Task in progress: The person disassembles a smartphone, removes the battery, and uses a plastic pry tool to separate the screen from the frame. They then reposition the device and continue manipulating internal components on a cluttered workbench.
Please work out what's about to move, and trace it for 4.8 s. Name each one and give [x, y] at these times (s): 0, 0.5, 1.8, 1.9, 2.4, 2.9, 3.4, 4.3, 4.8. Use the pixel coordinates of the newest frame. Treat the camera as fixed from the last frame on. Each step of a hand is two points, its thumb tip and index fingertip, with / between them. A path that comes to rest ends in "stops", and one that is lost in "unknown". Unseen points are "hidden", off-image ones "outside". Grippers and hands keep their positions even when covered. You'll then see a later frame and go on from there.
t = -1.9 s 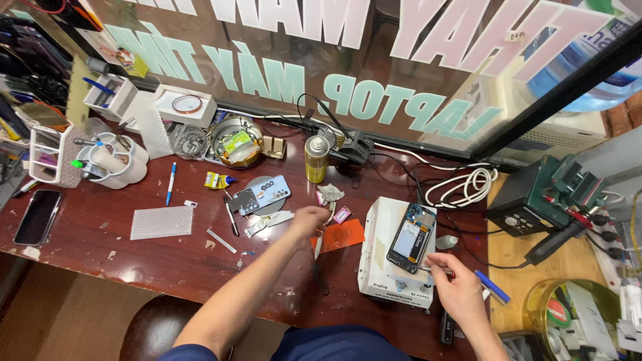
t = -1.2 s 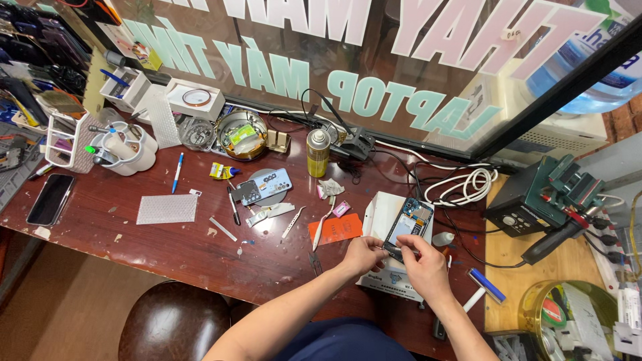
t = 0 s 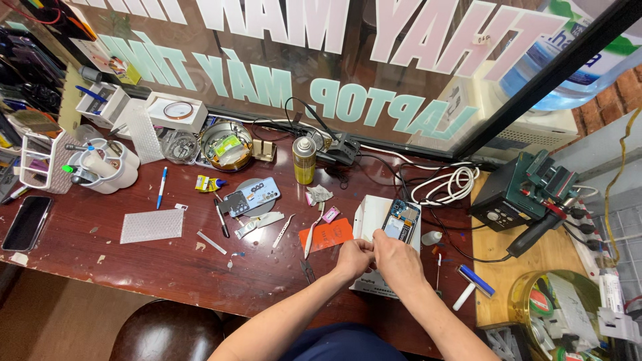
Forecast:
small silver screwdriver with red cap: hidden hidden [383, 245] [380, 243] [380, 255] [324, 239] [321, 239] [343, 249] [343, 249]
curved silver tweezers: [283, 231] [283, 231] [283, 231] [283, 231] [283, 231] [283, 222] [306, 231] [415, 257] [414, 261]
left hand: [376, 253]/[375, 254] [377, 254]/[376, 254] [375, 251]/[374, 248] [371, 249]/[369, 246] [260, 196]/[259, 197] [282, 234]/[275, 233] [302, 238]/[302, 237] [389, 259]/[397, 242] [383, 259]/[387, 230]
right hand: [379, 245]/[382, 245] [373, 250]/[379, 246] [390, 234]/[387, 226] [388, 234]/[385, 227] [387, 239]/[381, 238] [328, 260]/[323, 247] [318, 246]/[325, 235] [404, 265]/[414, 242] [409, 264]/[407, 256]

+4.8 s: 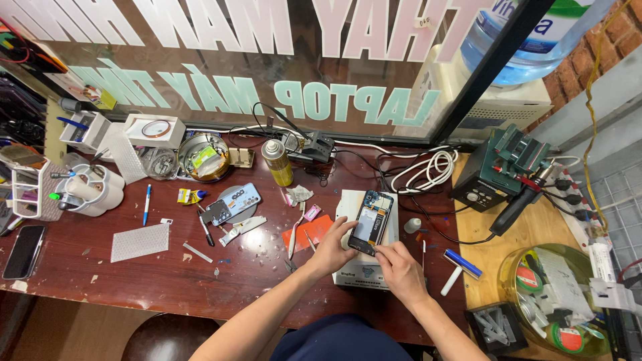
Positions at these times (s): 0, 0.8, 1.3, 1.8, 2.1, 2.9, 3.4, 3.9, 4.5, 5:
curved silver tweezers: [377, 251] [373, 255] [372, 255] [372, 255] [384, 256] [387, 254] [385, 248] [390, 247] [391, 244] [383, 242]
small black phone speaker module: [362, 246] [359, 246] [358, 244] [358, 244] [358, 247] [368, 249] hidden hidden hidden [328, 233]
left hand: [355, 253]/[356, 223] [362, 257]/[356, 223] [361, 254]/[353, 221] [361, 253]/[352, 222] [362, 254]/[352, 222] [372, 261]/[367, 236] [373, 260]/[373, 244] [374, 260]/[374, 245] [371, 256]/[370, 243] [324, 219]/[330, 220]
right hand: [377, 255]/[376, 247] [375, 263]/[374, 246] [376, 263]/[374, 247] [375, 261]/[373, 249] [384, 259]/[385, 248] [390, 258]/[388, 250] [391, 253]/[385, 247] [393, 252]/[389, 248] [392, 249]/[387, 245] [380, 243]/[375, 237]

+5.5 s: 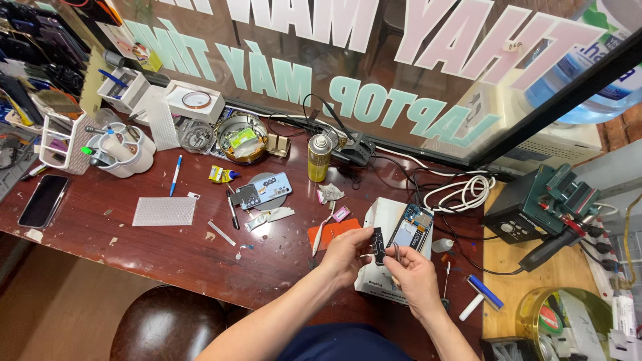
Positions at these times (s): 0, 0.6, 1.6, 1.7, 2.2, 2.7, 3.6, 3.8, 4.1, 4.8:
curved silver tweezers: [397, 254] [397, 257] [427, 268] [423, 266] [398, 255] [398, 255] [422, 249] [443, 297] [420, 302] [439, 284]
small black phone speaker module: [378, 246] [293, 214] [279, 192] stops
left hand: [369, 229]/[372, 232] [283, 217]/[285, 216] [345, 234]/[346, 235] [371, 248]/[370, 248] [389, 255]/[381, 252] [386, 254]/[381, 252] [387, 253]/[383, 251] [392, 246]/[385, 237] [402, 254]/[388, 234] [403, 247]/[395, 242]
right hand: [387, 260]/[385, 252] [392, 264]/[387, 259] [419, 268]/[422, 259] [416, 264]/[419, 256] [401, 258]/[406, 263] [402, 261]/[407, 260] [424, 253]/[427, 251] [439, 268]/[437, 277] [421, 288]/[421, 291] [438, 265]/[436, 272]

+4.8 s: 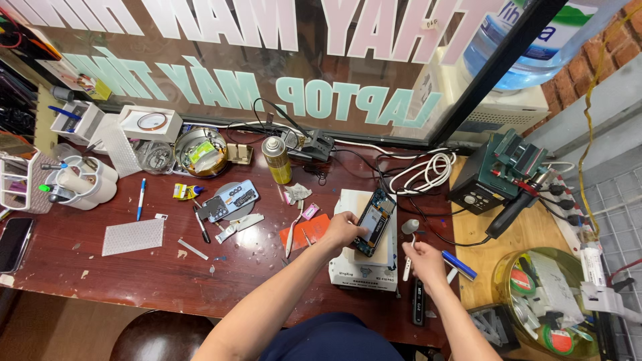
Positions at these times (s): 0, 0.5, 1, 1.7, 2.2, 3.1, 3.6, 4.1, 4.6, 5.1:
opened smartphone: [372, 222] [355, 217] [358, 223] [364, 222] [363, 223] [368, 229] [366, 226] [369, 228] [268, 211] [234, 270]
curved silver tweezers: [408, 262] [394, 236] [391, 247] [391, 247] [391, 247] [391, 247] [391, 247] hidden hidden hidden
left hand: [367, 231]/[359, 228] [344, 228]/[346, 221] [350, 239]/[350, 227] [356, 236]/[358, 227] [355, 238]/[356, 228] [359, 245]/[360, 235] [354, 241]/[356, 231] [362, 236]/[360, 218] [270, 207]/[276, 209] [237, 262]/[248, 271]
right hand: [406, 244]/[405, 251] [394, 221]/[398, 218] [406, 212]/[409, 195] [385, 225]/[389, 199] [389, 223]/[394, 198] [387, 226]/[396, 200] [394, 221]/[399, 202] [375, 221]/[376, 209] [324, 222]/[321, 217] [285, 243]/[285, 243]

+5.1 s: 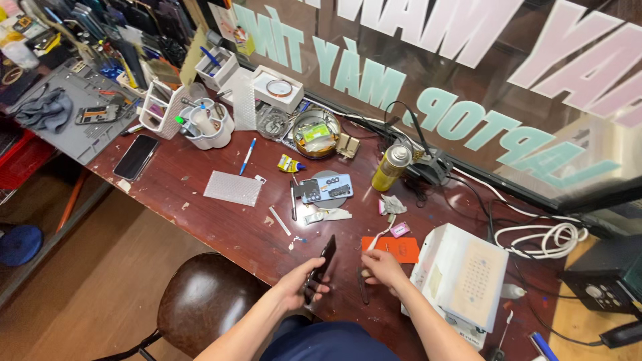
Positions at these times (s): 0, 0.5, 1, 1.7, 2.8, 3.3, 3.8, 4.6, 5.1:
opened smartphone: [320, 269] [319, 252] [363, 251] [460, 292] [463, 293] [459, 291] [468, 298] [454, 283] [452, 281]
left hand: [321, 260]/[325, 270] [315, 240]/[330, 252] [362, 245]/[371, 253] [439, 271]/[437, 260] [441, 279]/[436, 277] [435, 281]/[431, 282] [415, 308]/[413, 304] [344, 270]/[346, 271] [352, 279]/[347, 274]
right hand: [365, 257]/[363, 255] [338, 234]/[339, 220] [412, 227]/[412, 213] [491, 300]/[487, 295] outside/[495, 350] [506, 348]/[508, 339] [482, 303]/[489, 291] [444, 302]/[460, 267] [443, 297]/[459, 266]

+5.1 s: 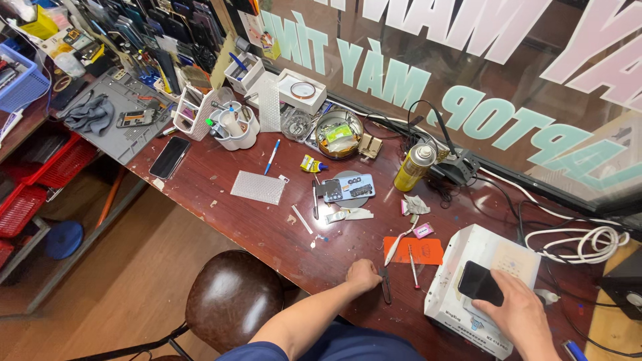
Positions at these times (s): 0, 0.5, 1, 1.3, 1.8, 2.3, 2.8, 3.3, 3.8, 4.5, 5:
opened smartphone: [487, 285] [490, 288] [490, 288] [490, 291] [489, 292] [493, 301] [497, 296] [505, 294] [507, 296] stops
white glue tube: [353, 214] [355, 213] [371, 233] [358, 229] stops
orange plastic card: [413, 251] [413, 251] [413, 251] [413, 251] [412, 238] [387, 240] stops
white cleaning brush: [396, 244] [396, 244] [396, 244] [396, 244] [391, 223] [375, 240] stops
small pink packet: [422, 230] [422, 230] [422, 230] [422, 230] [405, 221] [398, 219] stops
left hand: [379, 279]/[374, 274] [356, 234]/[355, 220] [364, 245]/[367, 240] [388, 237]/[393, 232] [400, 257]/[407, 235] [444, 262]/[439, 261] [470, 276]/[464, 277] [478, 283]/[475, 270] [487, 274]/[482, 274] [493, 271]/[483, 275] [492, 272]/[483, 276]
right hand: [477, 301]/[495, 270] [478, 305]/[499, 274] [478, 305]/[498, 273] [476, 308]/[499, 275] [475, 310]/[498, 275] [530, 318]/[544, 311] [516, 342]/[523, 340] [576, 331]/[582, 329] [552, 312]/[556, 305] [550, 324]/[555, 316] [548, 320]/[551, 314]

